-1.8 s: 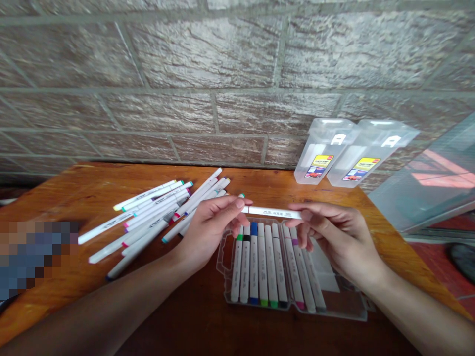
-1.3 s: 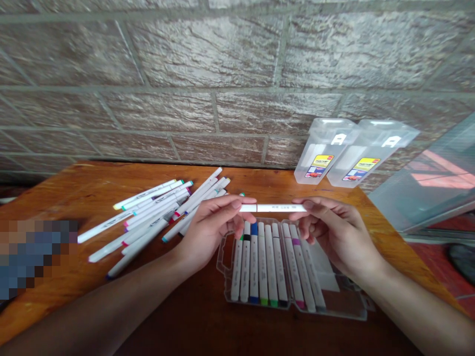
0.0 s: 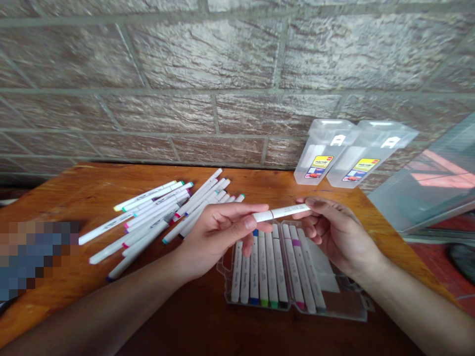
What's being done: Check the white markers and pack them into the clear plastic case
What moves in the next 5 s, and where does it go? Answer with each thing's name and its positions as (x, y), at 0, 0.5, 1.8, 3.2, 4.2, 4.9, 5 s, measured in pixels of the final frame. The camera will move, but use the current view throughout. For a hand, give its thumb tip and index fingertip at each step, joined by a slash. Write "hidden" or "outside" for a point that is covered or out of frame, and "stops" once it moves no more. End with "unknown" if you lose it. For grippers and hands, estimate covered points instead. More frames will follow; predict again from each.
white marker with thin dark ring: (283, 212) (281, 211) (275, 216) (277, 230) (277, 240) (272, 228) (270, 226)
left hand: (258, 221)/(268, 206) (257, 212)/(265, 209) (258, 216)/(255, 219) (266, 237)/(264, 233) (268, 244)/(271, 242) (261, 218)/(262, 225) (259, 217)/(260, 222)
right hand: (304, 200)/(296, 200) (309, 198)/(302, 202) (305, 208)/(295, 212) (280, 236)/(280, 231) (273, 248)/(276, 243) (279, 235)/(273, 230) (280, 234)/(275, 228)

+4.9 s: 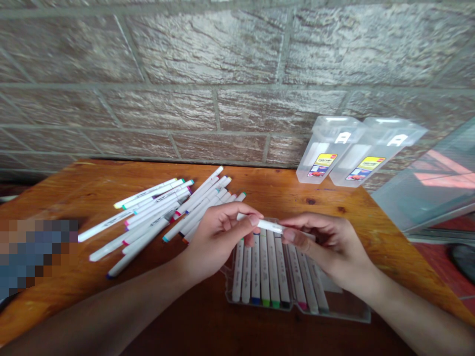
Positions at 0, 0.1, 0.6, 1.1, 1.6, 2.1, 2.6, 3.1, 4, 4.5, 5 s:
white marker with thin dark ring: (275, 227) (273, 226) (266, 217) (267, 215) (266, 216) (267, 216) (267, 217) (266, 217) (267, 227) (272, 237) (284, 260)
left hand: (264, 217)/(265, 224) (262, 216)/(263, 221) (252, 205)/(254, 211) (249, 201)/(251, 208) (247, 202)/(250, 209) (248, 202)/(251, 207) (247, 202)/(251, 208) (246, 201)/(251, 207) (259, 212)/(255, 213) (277, 237)/(274, 226) (284, 270)/(304, 255)
right hand: (282, 234)/(276, 229) (283, 233)/(278, 227) (292, 225)/(282, 220) (301, 223)/(288, 212) (305, 226)/(290, 213) (307, 227)/(290, 214) (298, 226)/(287, 216) (303, 229)/(287, 217) (282, 237)/(278, 234) (279, 251)/(272, 239) (281, 254)/(270, 250)

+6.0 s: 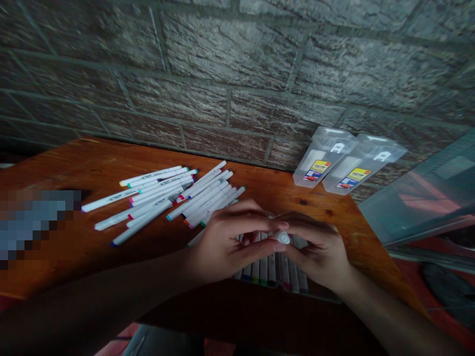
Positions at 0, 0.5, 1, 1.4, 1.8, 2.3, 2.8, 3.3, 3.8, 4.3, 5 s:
white marker with thin dark ring: (283, 237) (263, 220) (277, 242) (277, 235) (279, 236) (278, 236) (283, 222) (284, 222) (287, 236) (286, 250) (289, 246)
left hand: (281, 251)/(286, 233) (270, 205)/(267, 216) (276, 223)/(277, 213) (283, 240)/(287, 232) (282, 241)/(286, 229) (281, 239)/(287, 226) (272, 223)/(282, 219) (282, 244)/(294, 236) (283, 286)/(295, 262) (289, 287)/(306, 247) (289, 297)/(310, 259)
right hand: (274, 240)/(267, 233) (282, 238)/(273, 216) (283, 246)/(269, 235) (280, 240)/(275, 232) (282, 242)/(275, 231) (282, 243)/(275, 232) (282, 231)/(272, 220) (285, 226)/(274, 215) (287, 206)/(280, 198) (281, 215)/(279, 221) (281, 214)/(279, 214)

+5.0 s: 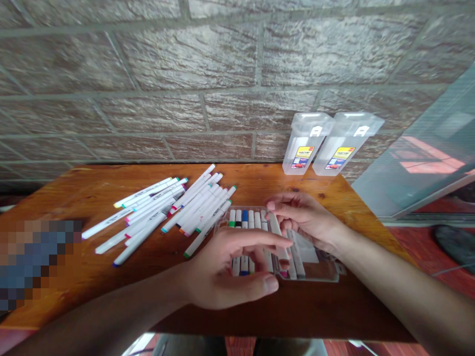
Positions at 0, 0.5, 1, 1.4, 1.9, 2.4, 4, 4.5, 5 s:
white marker with thin dark ring: (277, 236) (309, 231) (305, 239) (309, 241) (304, 238) (304, 237) (296, 247) stops
left hand: (277, 285)/(294, 245) (282, 269)/(289, 271) (302, 291)/(309, 281) (318, 286)/(321, 279) (317, 283)/(320, 277) (316, 284)/(314, 282) (323, 292)/(317, 293) (273, 238)/(267, 235) (154, 215)/(167, 212)
right hand: (266, 207)/(267, 207) (291, 202)/(293, 201) (289, 209)/(295, 209) (291, 216)/(296, 215) (292, 220)/(296, 217) (292, 222)/(298, 219) (291, 184)/(305, 196) (293, 180)/(307, 195) unknown

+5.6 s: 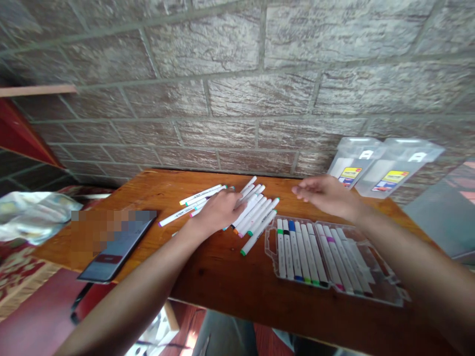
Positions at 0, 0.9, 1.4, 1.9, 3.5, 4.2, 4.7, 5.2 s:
white marker with green band: hidden hidden hidden hidden (205, 215) (218, 200) (287, 200) (304, 205)
left hand: (245, 202)/(242, 207) (238, 200)/(249, 190) (226, 209)/(228, 205) (217, 208)/(224, 208) (218, 207)/(220, 206) (225, 191)/(222, 192) (289, 185)/(280, 192) (283, 195)/(288, 200)
right hand: (292, 191)/(297, 198) (275, 212)/(276, 217) unknown

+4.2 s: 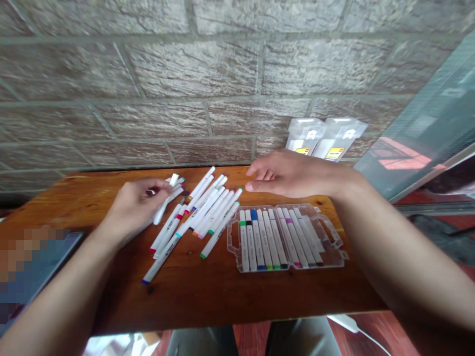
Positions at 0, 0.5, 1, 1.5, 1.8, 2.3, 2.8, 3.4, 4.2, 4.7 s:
white marker with green band: (168, 202) (236, 191) (257, 192) (257, 190) (257, 188) (260, 190) (260, 195) (260, 196) (259, 194) (258, 199)
left hand: (174, 189)/(173, 191) (236, 175)/(230, 183) (234, 186)/(243, 189) (235, 188)/(240, 187) (231, 190)/(242, 184) (240, 201)/(247, 186) (237, 197)/(248, 196) (240, 203)/(248, 197) (240, 204)/(247, 191) (237, 197)/(247, 198)
right hand: (246, 192)/(250, 190) (250, 199)/(240, 188) (262, 189)/(253, 194) (263, 190)/(259, 187) (270, 185)/(267, 183) (272, 186)/(269, 186) (270, 189)/(269, 187) stops

